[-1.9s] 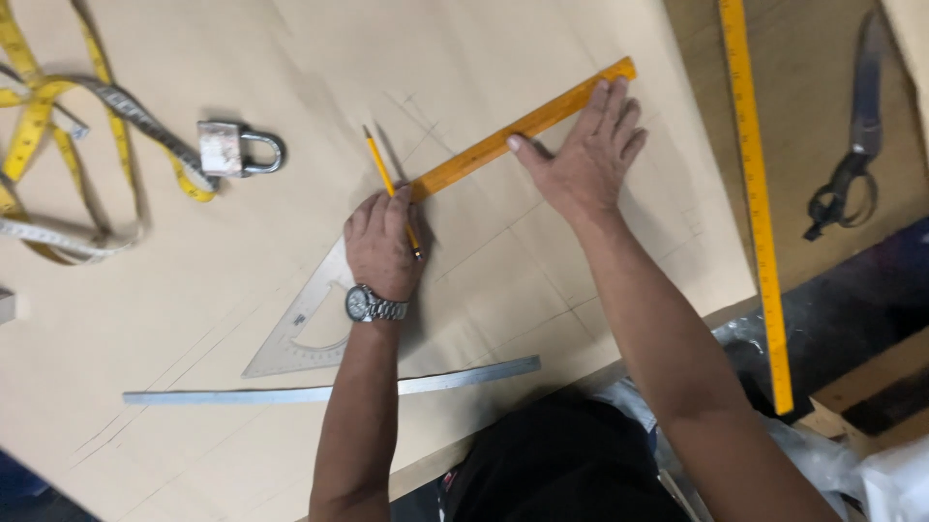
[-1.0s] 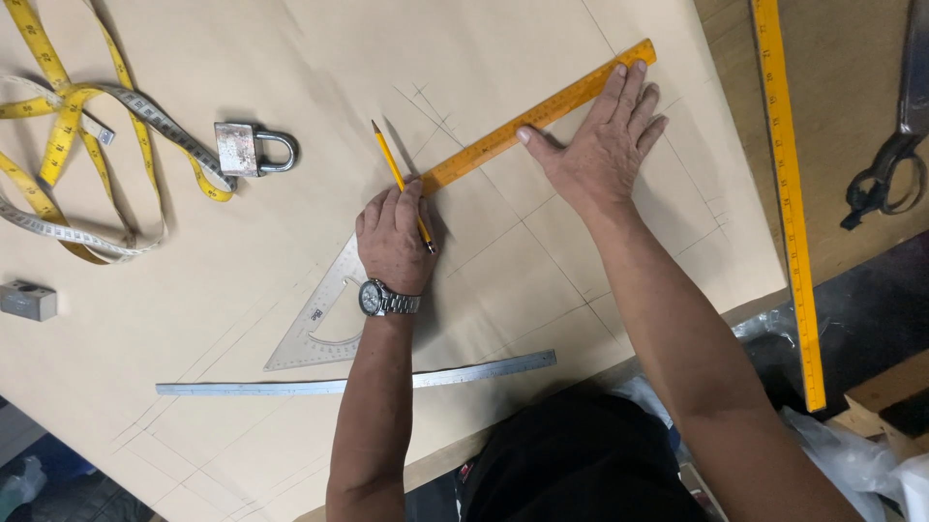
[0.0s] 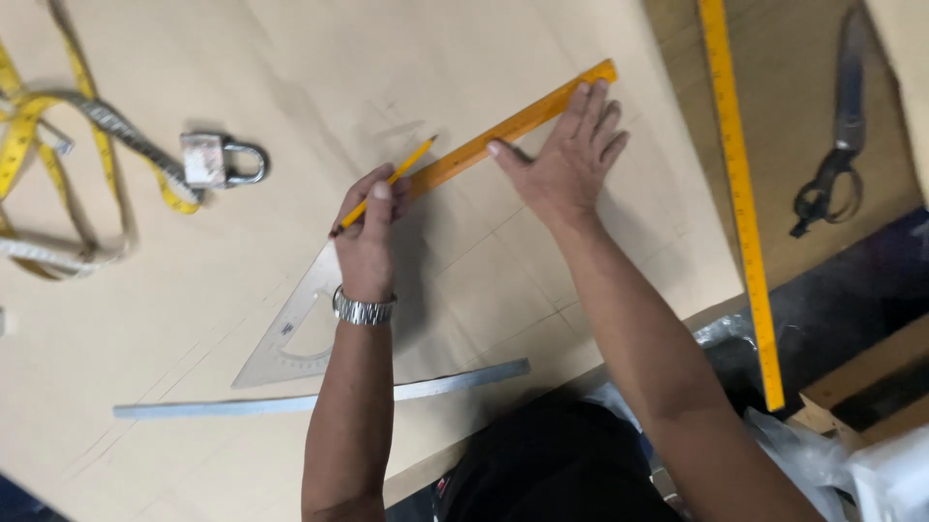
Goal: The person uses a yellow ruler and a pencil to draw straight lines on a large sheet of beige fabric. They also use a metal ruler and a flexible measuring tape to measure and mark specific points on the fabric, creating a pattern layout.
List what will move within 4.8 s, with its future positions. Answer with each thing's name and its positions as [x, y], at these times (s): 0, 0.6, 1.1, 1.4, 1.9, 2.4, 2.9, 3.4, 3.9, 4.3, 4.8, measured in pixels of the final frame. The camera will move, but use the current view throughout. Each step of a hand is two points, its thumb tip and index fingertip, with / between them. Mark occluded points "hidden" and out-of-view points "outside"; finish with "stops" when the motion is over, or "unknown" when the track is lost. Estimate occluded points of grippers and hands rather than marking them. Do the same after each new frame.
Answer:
short yellow ruler: [501, 135] [499, 135] [504, 137] [446, 275] [453, 260] [456, 248] [473, 216] [446, 167] [449, 163] stops
yellow pencil: [383, 186] [549, 78] [274, 337] [363, 377] [586, 279] [627, 215] [629, 123] [487, 125] [479, 127] stops
left hand: [383, 183]/[393, 169] [547, 72]/[560, 78] [293, 317]/[310, 308] [376, 359]/[387, 341] [430, 320]/[401, 294] [497, 297]/[489, 299] [516, 246]/[451, 210] [500, 189]/[421, 151] [495, 191]/[422, 150] [496, 187]/[422, 149] [498, 182]/[423, 148]
right hand: [489, 139]/[591, 85] [496, 155]/[587, 85] [493, 147]/[594, 88] [499, 275]/[502, 232] [567, 268]/[567, 236] [605, 201]/[599, 170] [588, 120]/[576, 107] [462, 139]/[440, 132] [455, 140]/[434, 134] stops

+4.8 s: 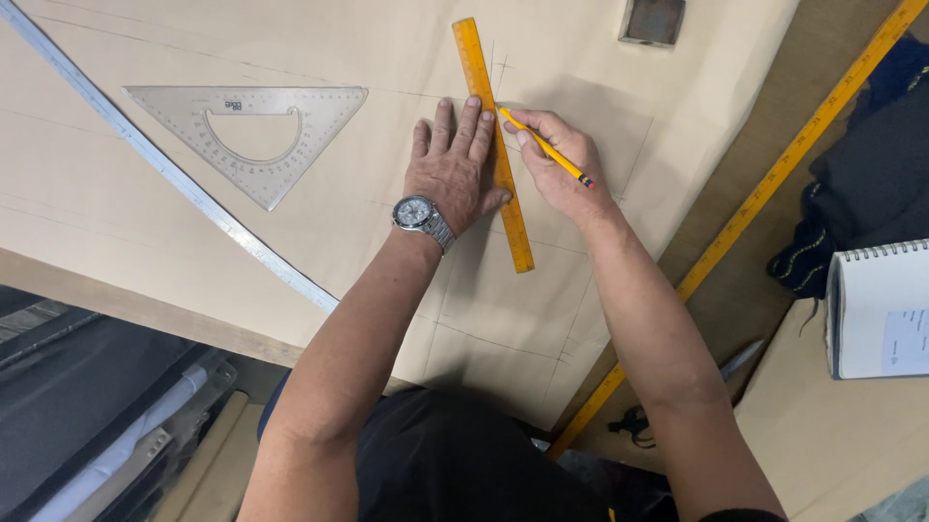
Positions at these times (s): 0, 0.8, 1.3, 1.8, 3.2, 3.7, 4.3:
short yellow ruler: [495, 145] [498, 154] [501, 156] [510, 167] [542, 184] [549, 187] [533, 183]
yellow pencil: [544, 146] [549, 158] [554, 165] [560, 168] [573, 169] [582, 163] [578, 162]
left hand: [506, 198]/[489, 117] [513, 203]/[492, 124] [518, 205]/[492, 128] [529, 213]/[496, 141] [574, 215]/[519, 164] [583, 214]/[525, 166] [561, 212]/[509, 158]
right hand: [522, 135]/[510, 115] [529, 148]/[516, 128] [532, 155]/[517, 138] [537, 160]/[520, 142] [546, 165]/[531, 153] stops

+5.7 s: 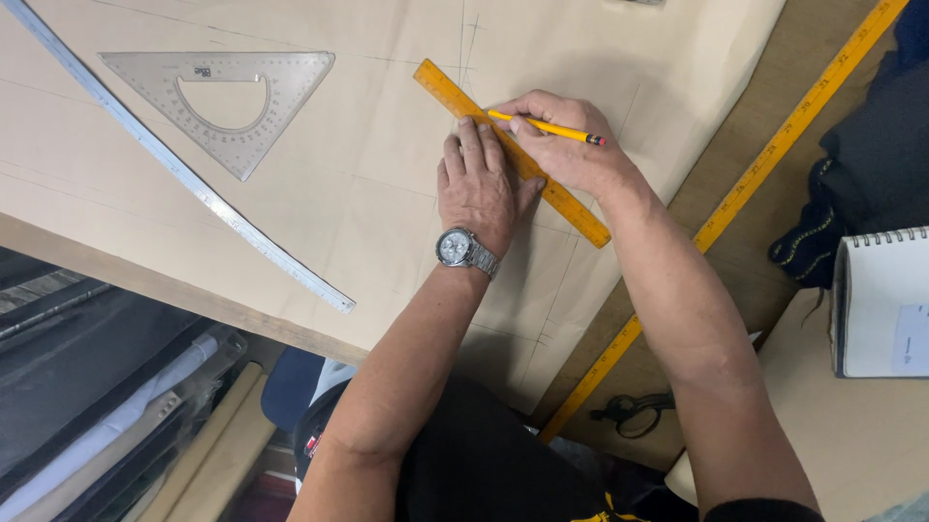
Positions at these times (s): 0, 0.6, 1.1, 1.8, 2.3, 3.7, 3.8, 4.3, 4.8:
short yellow ruler: [512, 154] [524, 161] [529, 161] [520, 165] [402, 214] [350, 233] [373, 243] [499, 205] [504, 206]
yellow pencil: [544, 126] [551, 126] [558, 130] [681, 237] [571, 278] [473, 381] [477, 381] [557, 310] [582, 291]
left hand: [541, 180]/[480, 124] [556, 172]/[488, 131] [562, 167]/[492, 131] [549, 182]/[490, 134] [424, 232]/[380, 176] [345, 242]/[372, 223] [369, 251]/[406, 231] [503, 214]/[536, 199] [510, 211]/[541, 198]
right hand: [518, 123]/[497, 116] [524, 125]/[502, 120] [530, 129]/[508, 125] [666, 218]/[668, 178] [558, 264]/[573, 236] [474, 364]/[505, 359] [475, 364]/[507, 357] [555, 296]/[591, 286] [584, 273]/[617, 262]

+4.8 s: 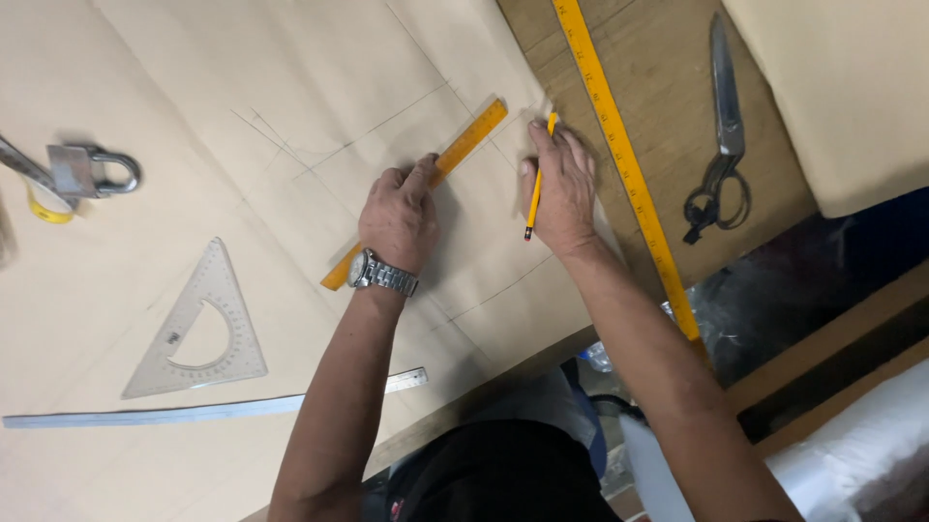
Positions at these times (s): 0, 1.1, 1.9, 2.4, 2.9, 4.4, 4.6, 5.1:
short yellow ruler: [415, 193] [418, 194] [416, 195] [416, 195] [417, 192] [246, 398] stops
yellow pencil: [540, 175] [569, 151] [572, 146] [572, 147] [564, 137] [400, 386] [379, 380] [377, 382]
yellow and white measuring tape: [32, 181] hidden hidden hidden hidden outside outside outside
curved metal ruler: [218, 410] [218, 410] [218, 410] [218, 410] [218, 410] [252, 399] [258, 399] [266, 402]
left hand: [423, 191]/[430, 157] [429, 189]/[434, 155] [426, 186]/[434, 153] [428, 187]/[432, 154] [427, 188]/[433, 154] [81, 318]/[78, 306] [144, 387]/[139, 375] [30, 374]/[6, 357]
right hand: [526, 162]/[532, 125] [547, 134]/[534, 118] [547, 130]/[535, 121] [546, 131]/[533, 122] [538, 130]/[529, 124] [393, 387]/[387, 376] [373, 384]/[371, 369] [382, 393]/[380, 371]

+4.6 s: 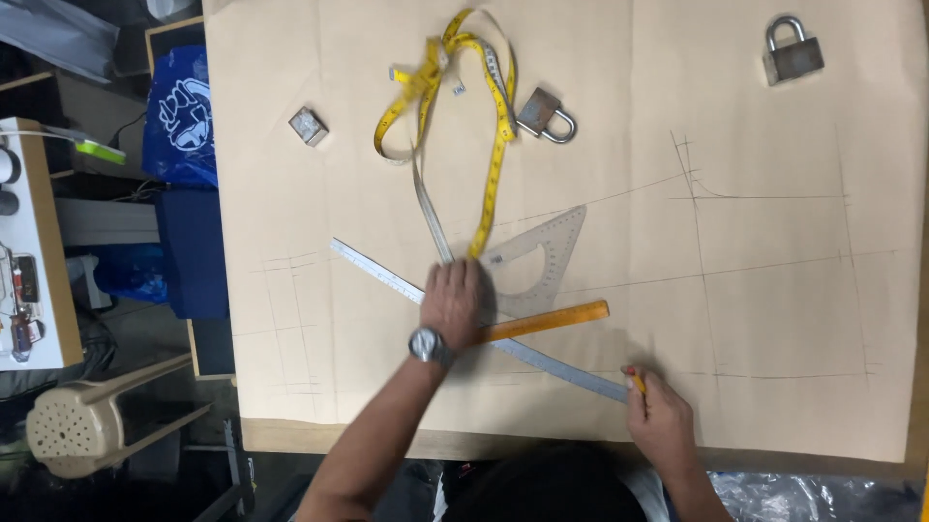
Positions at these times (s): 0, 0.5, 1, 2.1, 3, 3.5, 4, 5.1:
yellow pencil: [639, 386] [619, 387] [612, 391] [598, 362] [769, 436] [850, 456] [882, 433] [885, 465]
yellow and white measuring tape: [453, 116] [462, 185] [469, 180] [471, 182] [630, 304] [654, 327] [653, 311] [742, 399]
curved metal ruler: [496, 341] [491, 346] [492, 347] [470, 337] [457, 338] stops
left hand: [475, 280]/[476, 269] [436, 225]/[440, 205] [422, 134]/[417, 121] [458, 137]/[447, 150] [788, 381]/[789, 384] [837, 336]/[868, 313] [843, 304]/[872, 270] [882, 344]/[887, 273]
right hand: [634, 386]/[630, 373] [622, 399]/[625, 379] [615, 404]/[620, 393] [608, 377]/[611, 376] [750, 447]/[732, 452] [835, 467]/[815, 479] [863, 437]/[842, 446] [876, 471]/[854, 480]

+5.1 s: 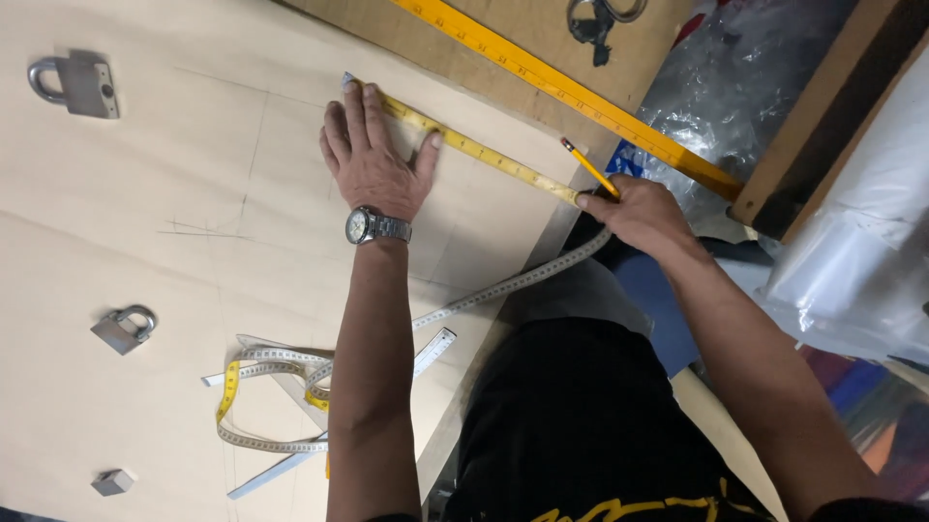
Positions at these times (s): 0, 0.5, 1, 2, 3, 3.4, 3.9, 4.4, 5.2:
yellow pencil: [591, 168] [640, 168] [579, 186] [590, 195] [603, 202] [601, 200] [643, 238] [457, 380] [376, 386]
yellow and white measuring tape: [421, 319] [431, 318] [428, 319] [432, 318] [433, 318] [434, 316] [425, 331] [286, 366] [259, 404]
left hand: [440, 135]/[365, 86] [454, 139]/[365, 86] [454, 138]/[365, 88] [454, 139]/[365, 87] [451, 139]/[362, 89] [449, 140]/[363, 88] [423, 145]/[365, 109] [195, 450]/[198, 436] [329, 454]/[296, 450]
right hand: [578, 197]/[599, 195] [605, 173]/[561, 178] [542, 177]/[532, 166] [556, 179]/[540, 168] [568, 179]/[556, 169] [571, 180]/[558, 171] [617, 202]/[610, 172] [441, 378]/[424, 360] [362, 378]/[349, 373]

